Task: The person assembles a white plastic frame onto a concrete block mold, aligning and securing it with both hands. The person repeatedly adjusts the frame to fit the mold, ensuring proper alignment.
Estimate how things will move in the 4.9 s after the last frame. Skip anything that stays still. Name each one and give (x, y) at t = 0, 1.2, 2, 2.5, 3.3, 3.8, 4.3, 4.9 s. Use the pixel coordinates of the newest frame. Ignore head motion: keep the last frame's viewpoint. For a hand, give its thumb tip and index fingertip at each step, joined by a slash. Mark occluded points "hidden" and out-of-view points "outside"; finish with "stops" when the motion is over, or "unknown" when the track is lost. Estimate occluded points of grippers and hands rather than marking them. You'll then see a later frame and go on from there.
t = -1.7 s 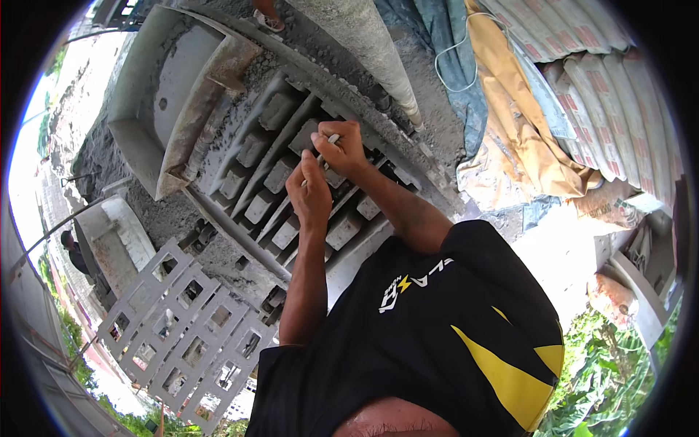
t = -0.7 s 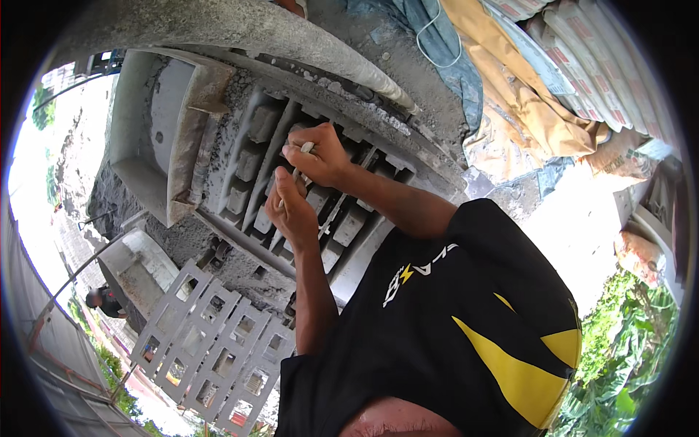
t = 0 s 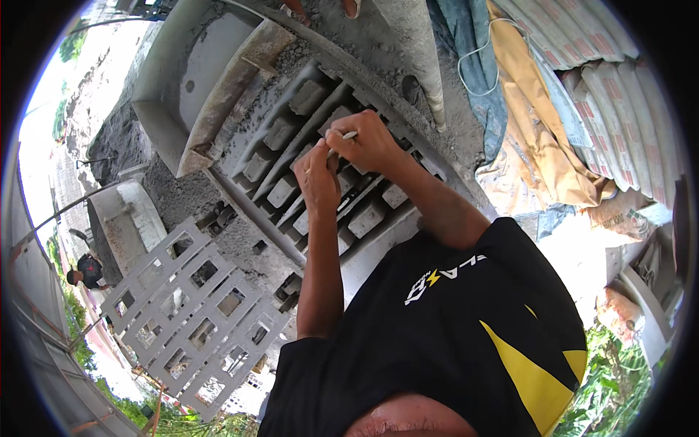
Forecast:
white ladder-shaped frame tool: (336, 149) (301, 341) (276, 213) (299, 181) (285, 189) (290, 197) (289, 197) (284, 191)
left hand: (318, 138)/(332, 158) (258, 363)/(291, 366) (261, 203)/(270, 214) (278, 187)/(279, 172) (271, 193)/(271, 177) (267, 199)/(267, 197) stops
right hand: (331, 137)/(342, 142) (299, 370)/(299, 346) (268, 204)/(289, 205) (301, 168)/(317, 173) (279, 178)/(296, 187) (290, 180)/(301, 181) (286, 184)/(302, 185) (282, 176)/(304, 177)

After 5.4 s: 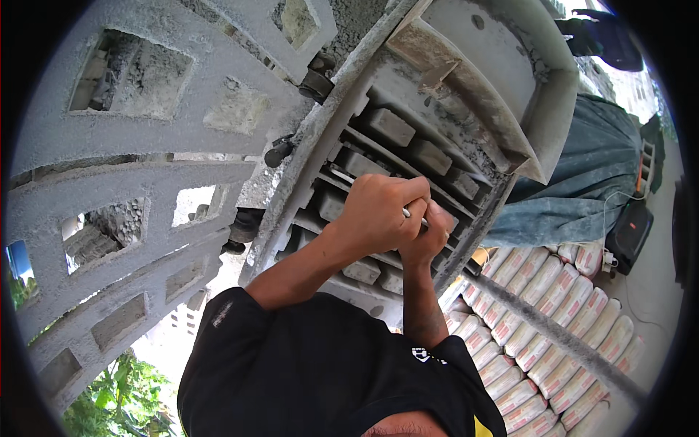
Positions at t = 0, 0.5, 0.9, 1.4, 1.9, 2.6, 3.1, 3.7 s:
white ladder-shaped frame tool: (419, 220) (384, 214) (399, 208) (429, 226) (439, 231) (419, 235) (428, 243) (411, 230)
left hand: (414, 196)/(416, 201) (383, 194)/(393, 195) (393, 182)/(414, 176) (441, 215)/(444, 206) (434, 212)/(402, 231) (422, 222)/(407, 232) (428, 226)/(412, 245) (409, 210)/(397, 225)
right hand: (422, 204)/(413, 210) (403, 208)/(380, 215) (419, 184)/(398, 206) (444, 213)/(427, 222) (432, 255)/(438, 242) (428, 228)/(424, 240) (436, 234)/(435, 249) (424, 226)/(422, 240)

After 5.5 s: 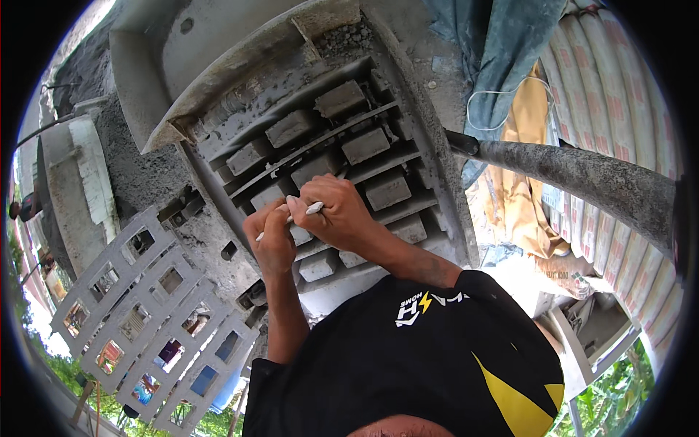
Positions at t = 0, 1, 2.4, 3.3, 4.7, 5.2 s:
white ladder-shaped frame tool: (293, 216) (320, 203) (396, 185) (273, 245) (266, 233) (282, 232)
left hand: (289, 209)/(288, 209) (307, 187)/(321, 202) (383, 188)/(380, 187) (244, 267)/(258, 270) (239, 241)/(250, 243) (255, 245)/(267, 245)
right hand: (294, 198)/(313, 207) (328, 182)/(341, 193) (406, 166)/(419, 179) (272, 276)/(284, 257) (256, 252)/(271, 238) (281, 250)/(290, 236)

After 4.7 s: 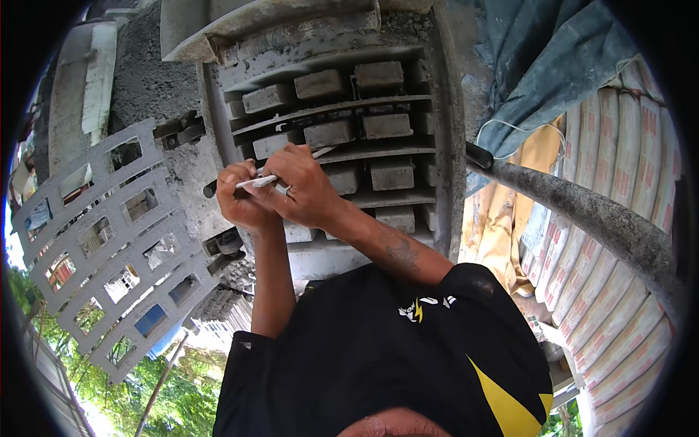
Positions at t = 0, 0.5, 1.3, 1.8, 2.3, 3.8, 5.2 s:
white ladder-shaped frame tool: (265, 177) (281, 181) (273, 167) (267, 217) (225, 260) (278, 202) (357, 187)
left hand: (233, 177)/(243, 183) (249, 187)/(260, 190) (244, 148)/(261, 172) (203, 223)/(253, 219) (149, 321)/(185, 312) (264, 188)/(268, 190) (342, 172)/(348, 186)
right hand: (251, 192)/(270, 182) (276, 198)/(289, 188) (276, 172)/(297, 167) (290, 226)/(300, 206) (217, 356)/(225, 308) (272, 201)/(297, 199) (360, 171)/(375, 180)

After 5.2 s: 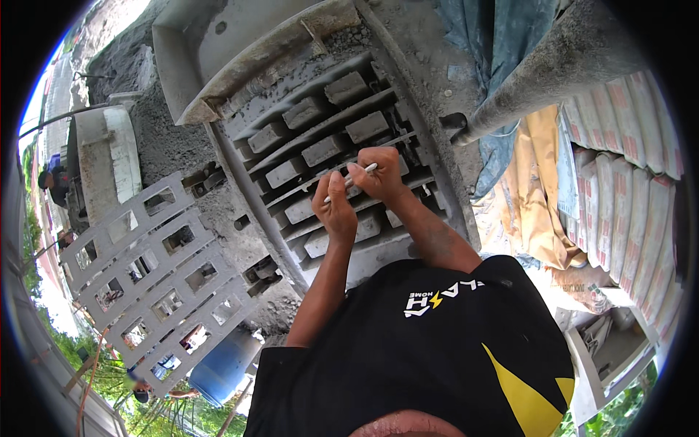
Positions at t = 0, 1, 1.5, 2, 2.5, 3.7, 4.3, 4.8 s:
white ladder-shaped frame tool: (349, 182) (250, 246) (271, 225) (255, 234) (143, 230) (133, 218) (243, 165) (204, 185)
left hand: (333, 174)/(343, 185) (219, 250)/(235, 259) (255, 220)/(265, 231) (237, 237)/(250, 245) (114, 231)/(138, 228) (120, 227)/(139, 226) (228, 155)/(232, 171) (174, 177)/(203, 188)
right hand: (345, 167)/(365, 174) (237, 266)/(247, 255) (263, 232)/(283, 229) (245, 244)/(267, 241) (121, 237)/(151, 215) (130, 211)/(144, 206) (241, 158)/(258, 163) (199, 168)/(216, 171)

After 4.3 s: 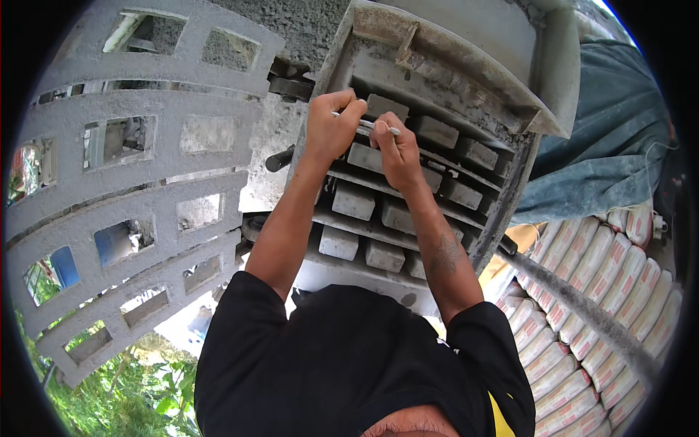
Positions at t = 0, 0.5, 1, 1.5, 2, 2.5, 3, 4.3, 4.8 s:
white ladder-shaped frame tool: (366, 126) (376, 136) (327, 216) (348, 152) (353, 142) (347, 139) (345, 145) (340, 148) (247, 232)
left hand: (360, 98)/(347, 118) (372, 85)/(356, 130) (325, 258)/(341, 230) (355, 152)/(352, 160) (358, 146)/(356, 152) (344, 141)/(350, 152) (340, 147)/(348, 157) (333, 149)/(344, 157) (94, 290)/(181, 267)
right hand: (378, 121)/(378, 140) (398, 115)/(399, 137) (319, 170)/(350, 183) (348, 132)/(345, 112) (516, 237)/(508, 214) (475, 221)/(472, 206) (470, 224)/(470, 212) (450, 217)/(455, 209) (458, 218)/(461, 209)

